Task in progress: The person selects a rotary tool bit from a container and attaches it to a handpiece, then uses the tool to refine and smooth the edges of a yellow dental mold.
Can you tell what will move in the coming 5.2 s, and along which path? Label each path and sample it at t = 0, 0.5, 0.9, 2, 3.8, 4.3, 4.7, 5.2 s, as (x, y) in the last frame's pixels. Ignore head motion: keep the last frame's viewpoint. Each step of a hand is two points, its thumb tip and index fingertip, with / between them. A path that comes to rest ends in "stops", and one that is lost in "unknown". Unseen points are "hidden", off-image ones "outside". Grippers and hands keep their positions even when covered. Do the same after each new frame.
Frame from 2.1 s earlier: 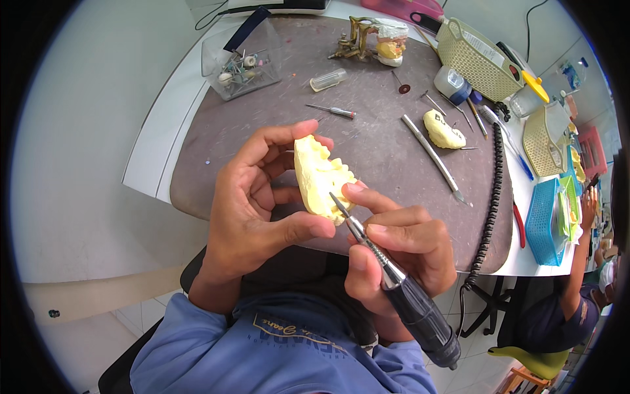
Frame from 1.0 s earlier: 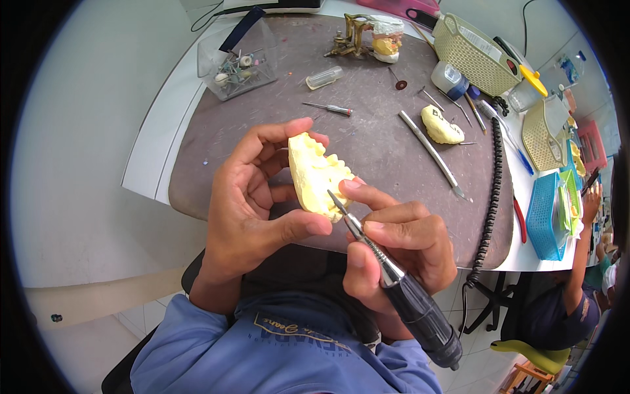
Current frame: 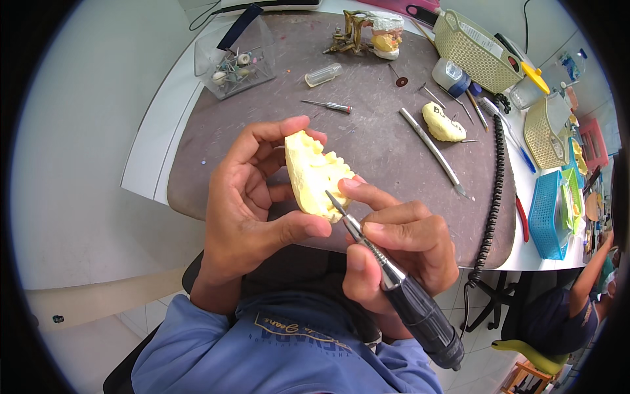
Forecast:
large yellow dental mold: (315, 177) (313, 173) (314, 174) (311, 170) (305, 165) stops
left hand: (336, 231)/(299, 117) (331, 224)/(293, 112) (332, 229)/(293, 113) (333, 227)/(288, 108) (338, 222)/(275, 104) (338, 223)/(275, 103) (337, 223)/(277, 104) (339, 221)/(268, 101)

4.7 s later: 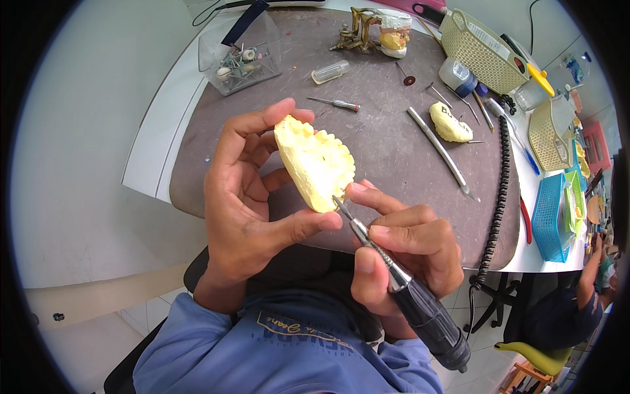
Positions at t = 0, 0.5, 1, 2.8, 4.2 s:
large yellow dental mold: (313, 164) (309, 163) (308, 158) (328, 173) (318, 171)
left hand: (345, 224)/(284, 101) (349, 223)/(275, 99) (347, 220)/(269, 93) (336, 231)/(306, 116) (334, 263)/(290, 119)
right hand: (347, 247)/(372, 226) (351, 243)/(375, 224) (344, 235)/(369, 219) (339, 248)/(369, 242) (337, 245)/(369, 234)

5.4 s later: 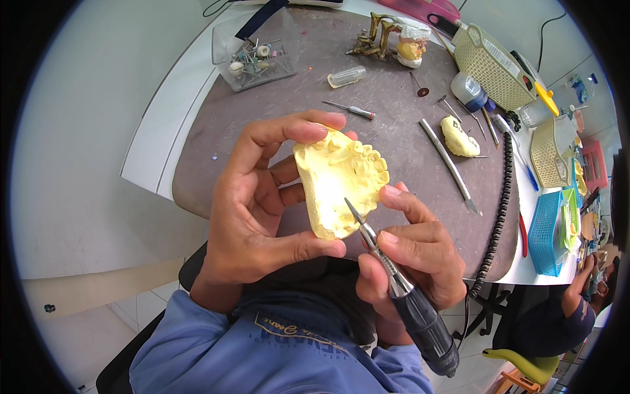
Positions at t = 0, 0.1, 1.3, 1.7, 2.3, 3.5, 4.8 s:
large yellow dental mold: (338, 182) (338, 182) (335, 177) (335, 178) (336, 177) (365, 182) (354, 212)
black and silver rotary handpiece: (408, 298) (407, 298) (414, 306) (412, 305) (410, 304) (433, 308) (433, 305)
right hand: (344, 254)/(377, 237) (344, 254)/(376, 237) (358, 258)/(386, 252) (352, 258)/(383, 252) (353, 259)/(382, 251) (386, 268)/(427, 246) (394, 263)/(420, 252)

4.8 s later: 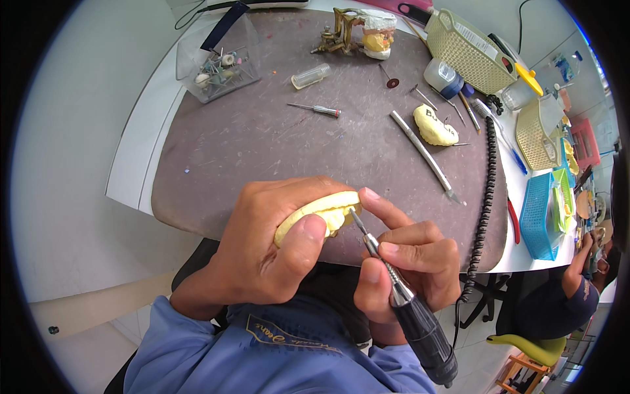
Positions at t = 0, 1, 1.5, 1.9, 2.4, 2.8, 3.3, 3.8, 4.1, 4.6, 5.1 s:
right hand: (361, 266)/(391, 251) (358, 268)/(384, 249) (350, 255)/(382, 252) (350, 257)/(383, 254) (363, 263)/(391, 254) (357, 261)/(386, 255) (353, 258)/(384, 252) (358, 256)/(383, 252) (363, 253)/(380, 248) (365, 268)/(387, 246) (357, 259)/(375, 254)

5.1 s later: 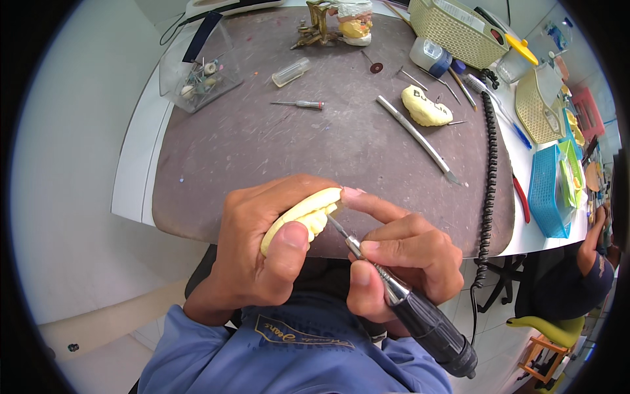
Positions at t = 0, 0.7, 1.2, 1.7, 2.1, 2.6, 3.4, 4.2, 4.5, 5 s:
black and silver rotary handpiece: (408, 302) (406, 302) (404, 298) (403, 298) (402, 305) (398, 306) (396, 307) stops
left hand: (310, 222)/(335, 196) (295, 216)/(332, 195) (296, 221)/(332, 194) (298, 236)/(338, 186) (306, 242)/(340, 191) (308, 238)/(339, 189) stops
right hand: (347, 253)/(366, 247) (340, 251)/(359, 245) (340, 246)/(359, 242) (335, 269)/(382, 253) (329, 268)/(375, 257) (325, 263)/(365, 253) (326, 263)/(367, 255) stops

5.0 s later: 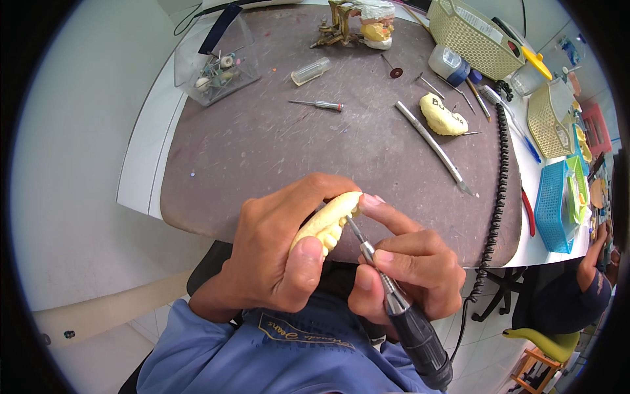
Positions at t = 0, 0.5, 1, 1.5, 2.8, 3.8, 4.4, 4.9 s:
black and silver rotary handpiece: (403, 311) (396, 311) (397, 308) (398, 310) (394, 309) (418, 307) (408, 307) (409, 309)
right hand: (340, 263)/(379, 259) (341, 265)/(376, 248) (339, 254)/(373, 251) (339, 255)/(374, 251) (341, 253)/(373, 252) (355, 267)/(393, 258) (347, 261)/(382, 257) (347, 263)/(383, 258)

